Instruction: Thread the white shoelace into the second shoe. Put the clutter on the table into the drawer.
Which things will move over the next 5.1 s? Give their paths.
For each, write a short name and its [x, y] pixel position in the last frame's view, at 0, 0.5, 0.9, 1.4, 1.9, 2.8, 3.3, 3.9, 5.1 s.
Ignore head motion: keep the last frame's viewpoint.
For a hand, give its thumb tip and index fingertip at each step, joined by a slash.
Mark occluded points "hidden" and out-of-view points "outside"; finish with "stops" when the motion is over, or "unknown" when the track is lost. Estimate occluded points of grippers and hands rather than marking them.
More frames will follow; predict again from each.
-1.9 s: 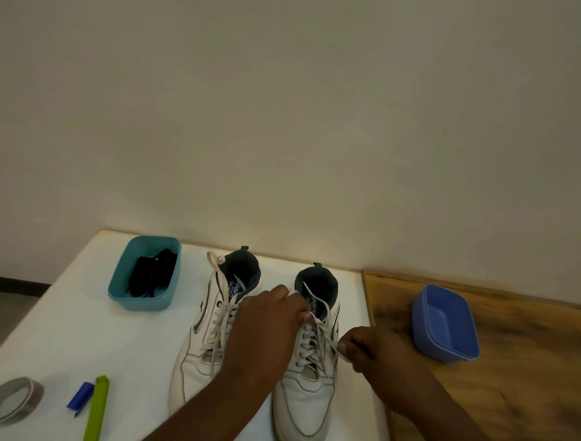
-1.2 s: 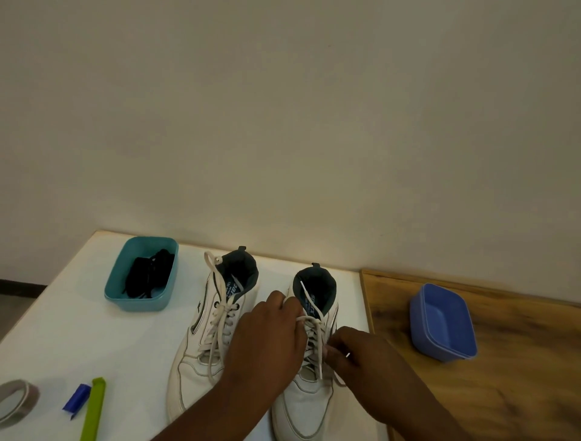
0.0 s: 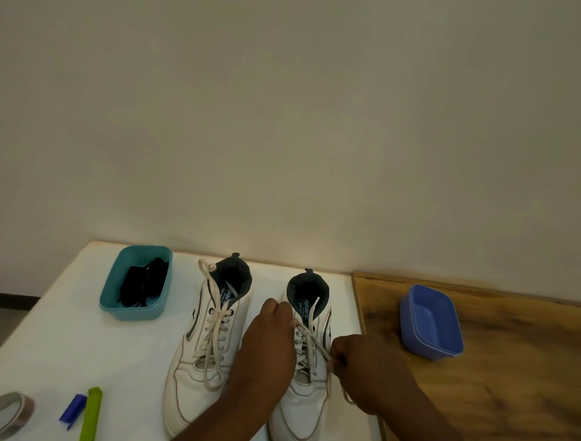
white sneaker: [205, 347] [205, 347] [205, 347] [205, 347] [227, 340] [242, 334] [239, 337] stops
white sneaker: [305, 362] [305, 362] [305, 362] [305, 362] [298, 355] [295, 344] [296, 336] [292, 349] [292, 349]
white shoelace: [307, 332] [304, 327] [303, 328] [300, 321] stops
left hand: [289, 319]/[291, 323] [277, 306]/[270, 282] [271, 312]/[265, 286] [279, 333]/[271, 292] [251, 388]/[201, 334] [262, 405]/[237, 336] [250, 431]/[242, 360] unknown
right hand: [331, 354]/[332, 363] [315, 344]/[319, 347] [316, 358]/[322, 367] [310, 353]/[328, 330] [274, 385]/[321, 318] [266, 382]/[300, 320] [261, 415]/[288, 345] [144, 405]/[230, 214] unknown

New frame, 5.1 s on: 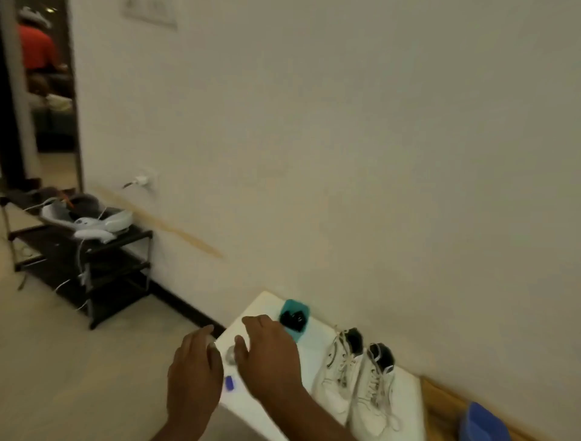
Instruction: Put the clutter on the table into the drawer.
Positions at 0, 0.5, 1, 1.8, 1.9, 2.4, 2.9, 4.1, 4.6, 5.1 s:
green utility knife: [253, 388] [253, 388] [253, 388] [253, 388] [253, 388] [259, 386] outside outside stops
small blue plastic piece: [246, 378] [246, 378] [246, 378] [246, 378] [246, 378] [246, 378] [246, 378] hidden outside outside
grey tape roll: [231, 356] [231, 356] [231, 356] [231, 356] [231, 356] [231, 356] [231, 356] [228, 373] outside hidden
left hand: [211, 352]/[212, 334] [158, 423]/[157, 396] [173, 387]/[175, 398] [218, 407]/[203, 388] [226, 401]/[210, 385] [235, 432]/[213, 434] outside [230, 380]/[231, 361] outside outside
right hand: [238, 336]/[243, 322] [193, 409]/[192, 414] [188, 421]/[188, 409] outside outside [257, 390]/[265, 387] outside [248, 395]/[242, 391] outside outside

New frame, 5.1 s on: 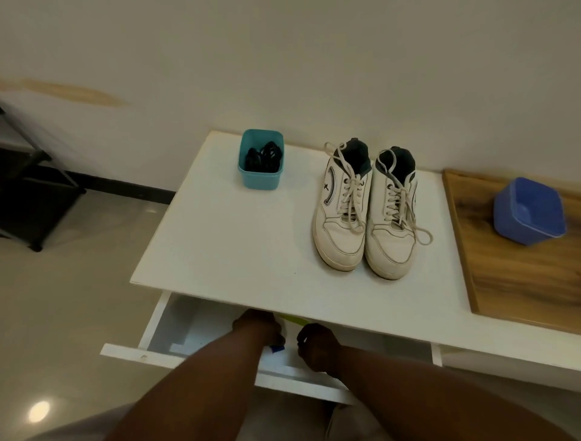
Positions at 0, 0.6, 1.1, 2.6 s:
small blue plastic piece: [302, 355] [295, 365] [295, 365] hidden
white drawer: [268, 381] [268, 381] [266, 381] [298, 329]
left hand: [286, 340]/[268, 326] [289, 348]/[276, 329] [294, 376]/[309, 300] [371, 253]/[325, 208]
right hand: [304, 346]/[305, 337] [299, 368]/[313, 359] [309, 392]/[314, 311] [382, 234]/[418, 208]

